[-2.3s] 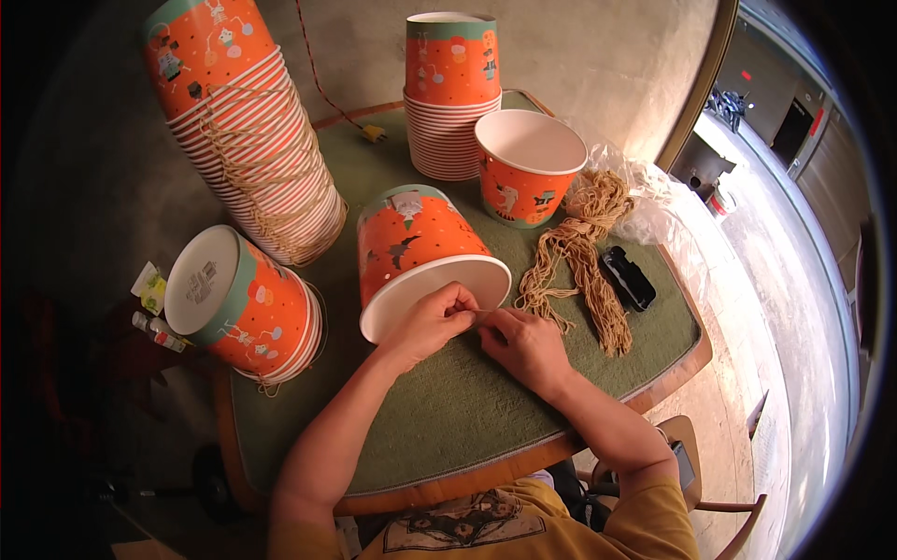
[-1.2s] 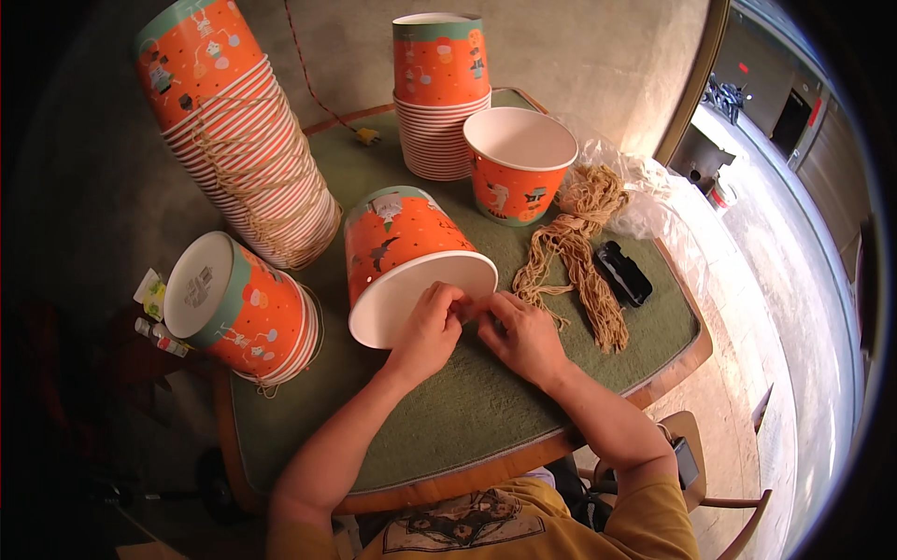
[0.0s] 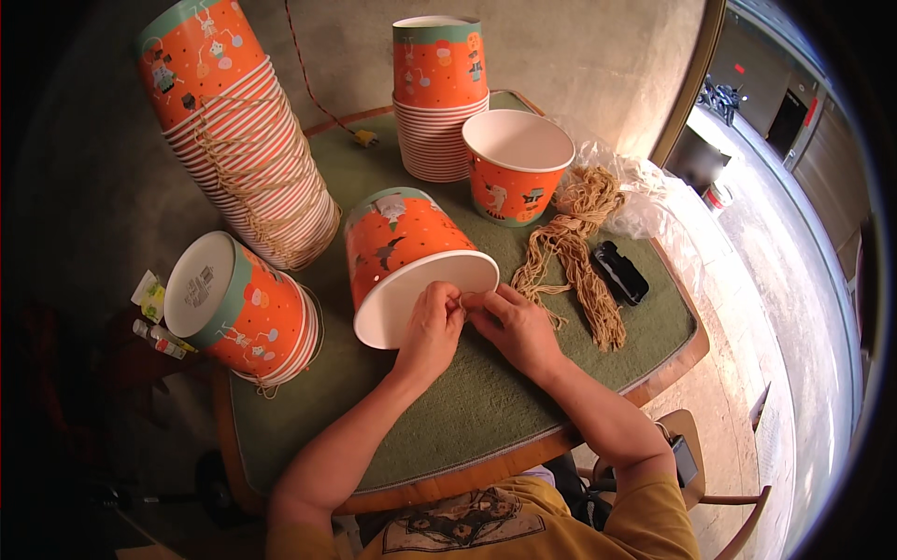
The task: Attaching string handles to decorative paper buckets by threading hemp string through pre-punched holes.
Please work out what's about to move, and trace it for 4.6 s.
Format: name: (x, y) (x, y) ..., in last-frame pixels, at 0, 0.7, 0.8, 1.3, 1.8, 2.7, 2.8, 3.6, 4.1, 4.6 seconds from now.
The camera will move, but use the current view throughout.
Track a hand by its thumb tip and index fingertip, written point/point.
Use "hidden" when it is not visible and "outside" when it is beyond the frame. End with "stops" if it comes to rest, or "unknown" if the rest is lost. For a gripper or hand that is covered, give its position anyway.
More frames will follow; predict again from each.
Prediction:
left hand: (460, 312)/(452, 298) (461, 312)/(456, 308) (461, 309)/(455, 310) (450, 300)/(447, 298) (444, 294)/(440, 294) (463, 324)/(461, 313) (462, 329)/(461, 316) (462, 313)/(460, 308) (456, 309)/(453, 306) (454, 317)/(451, 303)
right hand: (479, 318)/(475, 304) (473, 318)/(478, 308) (473, 319)/(479, 308) (474, 330)/(475, 315) (478, 340)/(482, 329) (479, 328)/(481, 324) (478, 326)/(481, 319) (482, 331)/(486, 312) (474, 323)/(480, 308) (469, 321)/(475, 313)

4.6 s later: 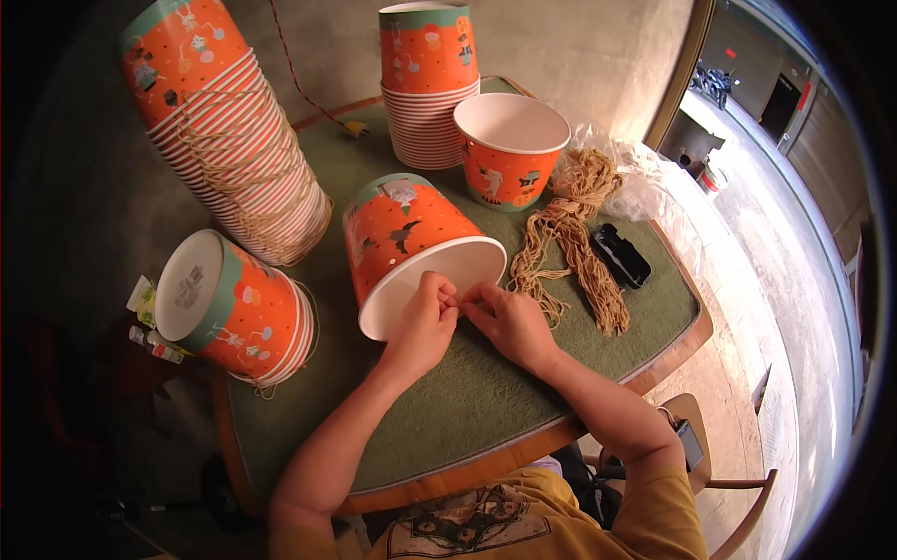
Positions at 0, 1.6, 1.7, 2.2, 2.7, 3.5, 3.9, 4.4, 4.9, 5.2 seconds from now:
orange paper bucket: (418, 252) (420, 246) (422, 245) (423, 244) (422, 243) (420, 245) (413, 246) (400, 248) stops
left hand: (453, 306)/(448, 291) (445, 317)/(444, 303) (447, 323)/(445, 307) (449, 318)/(446, 306) (448, 314)/(445, 307) (447, 314)/(441, 309) (444, 314)/(439, 311) (439, 314)/(431, 307) (436, 308)/(428, 300) (437, 308)/(429, 299)
right hand: (468, 310)/(474, 301) (466, 310)/(467, 306) (467, 309)/(468, 306) (466, 309)/(468, 307) (465, 312)/(467, 308) (464, 315)/(471, 306) (470, 328)/(484, 317) stops

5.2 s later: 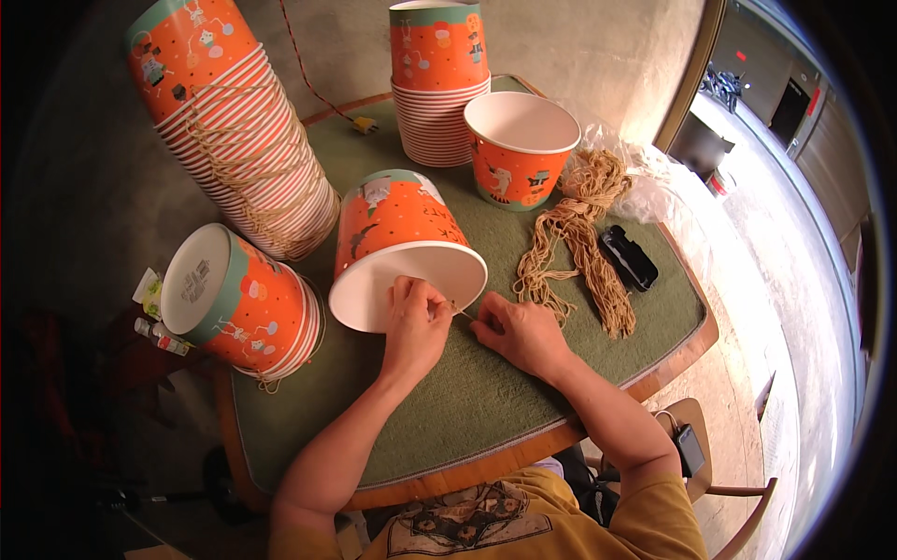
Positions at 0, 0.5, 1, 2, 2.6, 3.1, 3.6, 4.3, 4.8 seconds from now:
orange paper bucket: (404, 248) (406, 247) (408, 247) (413, 251) (410, 223) (429, 218) (434, 216) stops
hemp string strand: (464, 312) (464, 314) (464, 315) (466, 320) (462, 291) (457, 262) (456, 255) (457, 262) (450, 277)
left hand: (444, 306)/(436, 298) (443, 307)/(436, 294) (441, 305)/(435, 297) (451, 322)/(443, 286) (439, 306)/(439, 290) (440, 271)/(434, 263) (428, 248)/(424, 247) (429, 249)/(418, 238) (426, 261)/(420, 266)
right hand: (476, 329)/(491, 319) (480, 333)/(489, 325) (480, 338)/(486, 329) (476, 333)/(482, 329) (487, 300)/(492, 306) (469, 276)/(473, 279) (472, 273)/(479, 279) (476, 278)/(483, 285) (466, 300)/(467, 291)

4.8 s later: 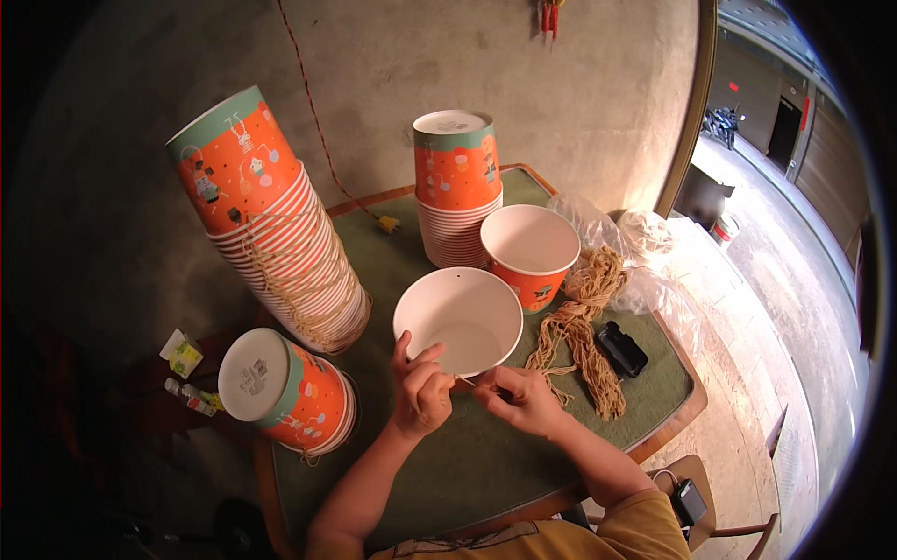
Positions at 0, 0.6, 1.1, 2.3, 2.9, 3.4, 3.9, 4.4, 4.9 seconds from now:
orange paper bucket: (457, 325) (455, 321) (453, 316) (457, 334) (427, 349) (433, 364) stops
hemp string strand: (468, 381) (470, 376) (466, 377) (474, 362) (450, 347) (450, 361) (456, 357) (467, 347) (449, 370)
left hand: (449, 367)/(445, 374) (453, 370)/(449, 375) (449, 367)/(444, 369) (389, 342)/(399, 347) (358, 316)/(369, 310) (532, 432)/(511, 404) (527, 419)/(521, 411) (499, 413)/(496, 411) (485, 413)/(489, 406)
right hand: (481, 398)/(482, 391) (484, 389)/(483, 379) (480, 396)/(491, 392) (558, 354)/(537, 370) (545, 340)/(528, 345) (526, 354)/(508, 353) (527, 347)/(511, 346) (522, 357)/(524, 338) (491, 411)/(482, 390)

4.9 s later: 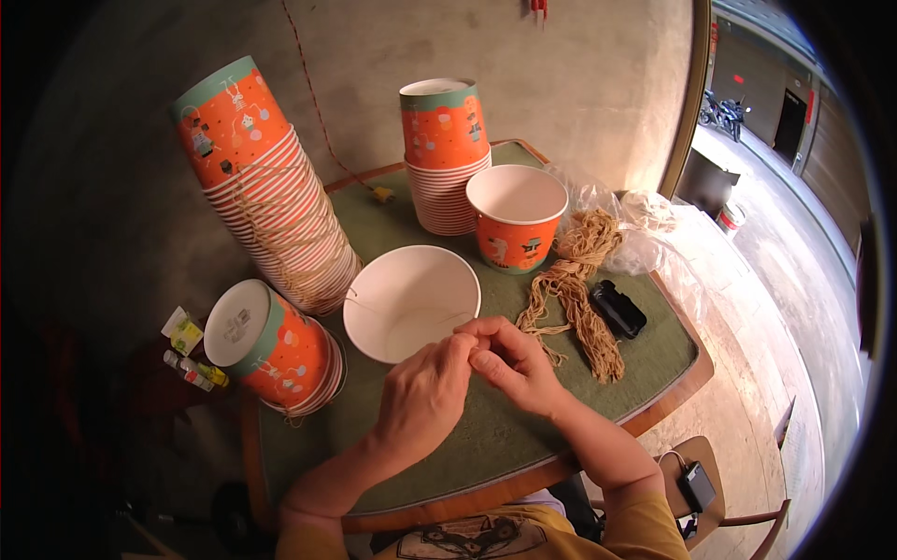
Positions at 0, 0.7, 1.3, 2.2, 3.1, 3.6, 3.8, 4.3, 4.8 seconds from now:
hemp string strand: (428, 312) (420, 319) (431, 318) (442, 309) (440, 314) (441, 303) (444, 310) (444, 314) (445, 322)
left hand: (466, 360)/(468, 351) (460, 349)/(450, 345) (457, 351)/(444, 339) (431, 353)/(442, 307) (434, 359)/(445, 315) (444, 348)/(462, 315) (452, 355)/(462, 337) (455, 352)/(450, 345) (449, 349)/(438, 334)
right hand: (472, 358)/(463, 338) (468, 354)/(467, 337) (489, 326)/(496, 321) (479, 344)/(486, 339) (471, 352)/(480, 346) (473, 354)/(478, 353) (473, 353)/(479, 353) (469, 355)/(474, 351) (471, 350)/(477, 345)

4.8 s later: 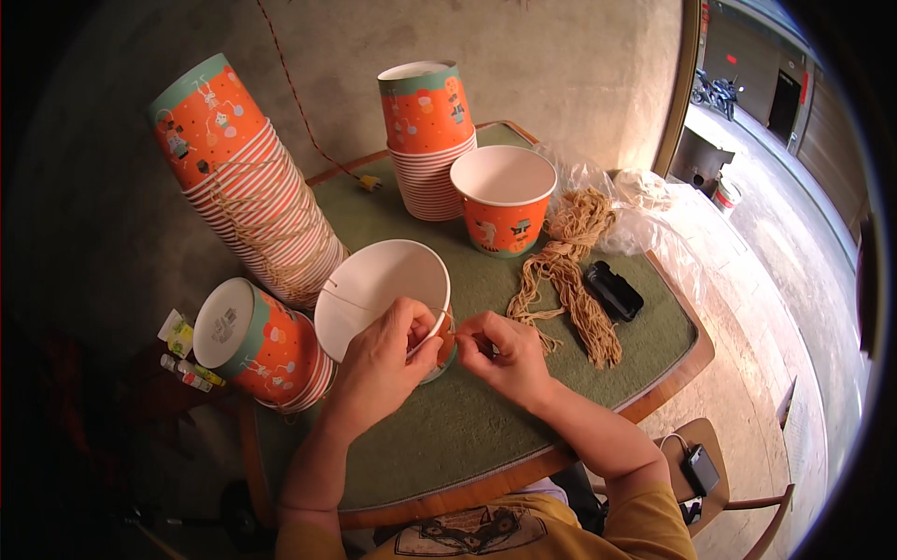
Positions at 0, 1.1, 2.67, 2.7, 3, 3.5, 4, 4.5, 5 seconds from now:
orange paper bucket: (387, 308) (391, 308) (397, 310) (399, 311) (403, 311) (403, 311) (405, 309) (410, 304) (422, 297)
hemp string strand: (432, 311) (393, 312) (404, 331) (409, 330) (415, 350) (414, 350) (417, 352) (399, 352) (401, 330)
left hand: (437, 339)/(425, 325) (441, 347)/(438, 319) (440, 342)/(436, 336) (437, 337)/(433, 332) (440, 331)/(436, 332) (454, 329)/(455, 335) (455, 335)/(456, 335) (458, 341)/(458, 332) (474, 344)/(470, 335)
right hand: (461, 339)/(467, 334) (457, 340)/(462, 335) (462, 341)/(462, 350) (460, 339)/(458, 350) (461, 337)/(461, 351) (458, 342)/(461, 353) (463, 347)/(468, 353) (445, 359)/(446, 350) (410, 305)/(407, 294)

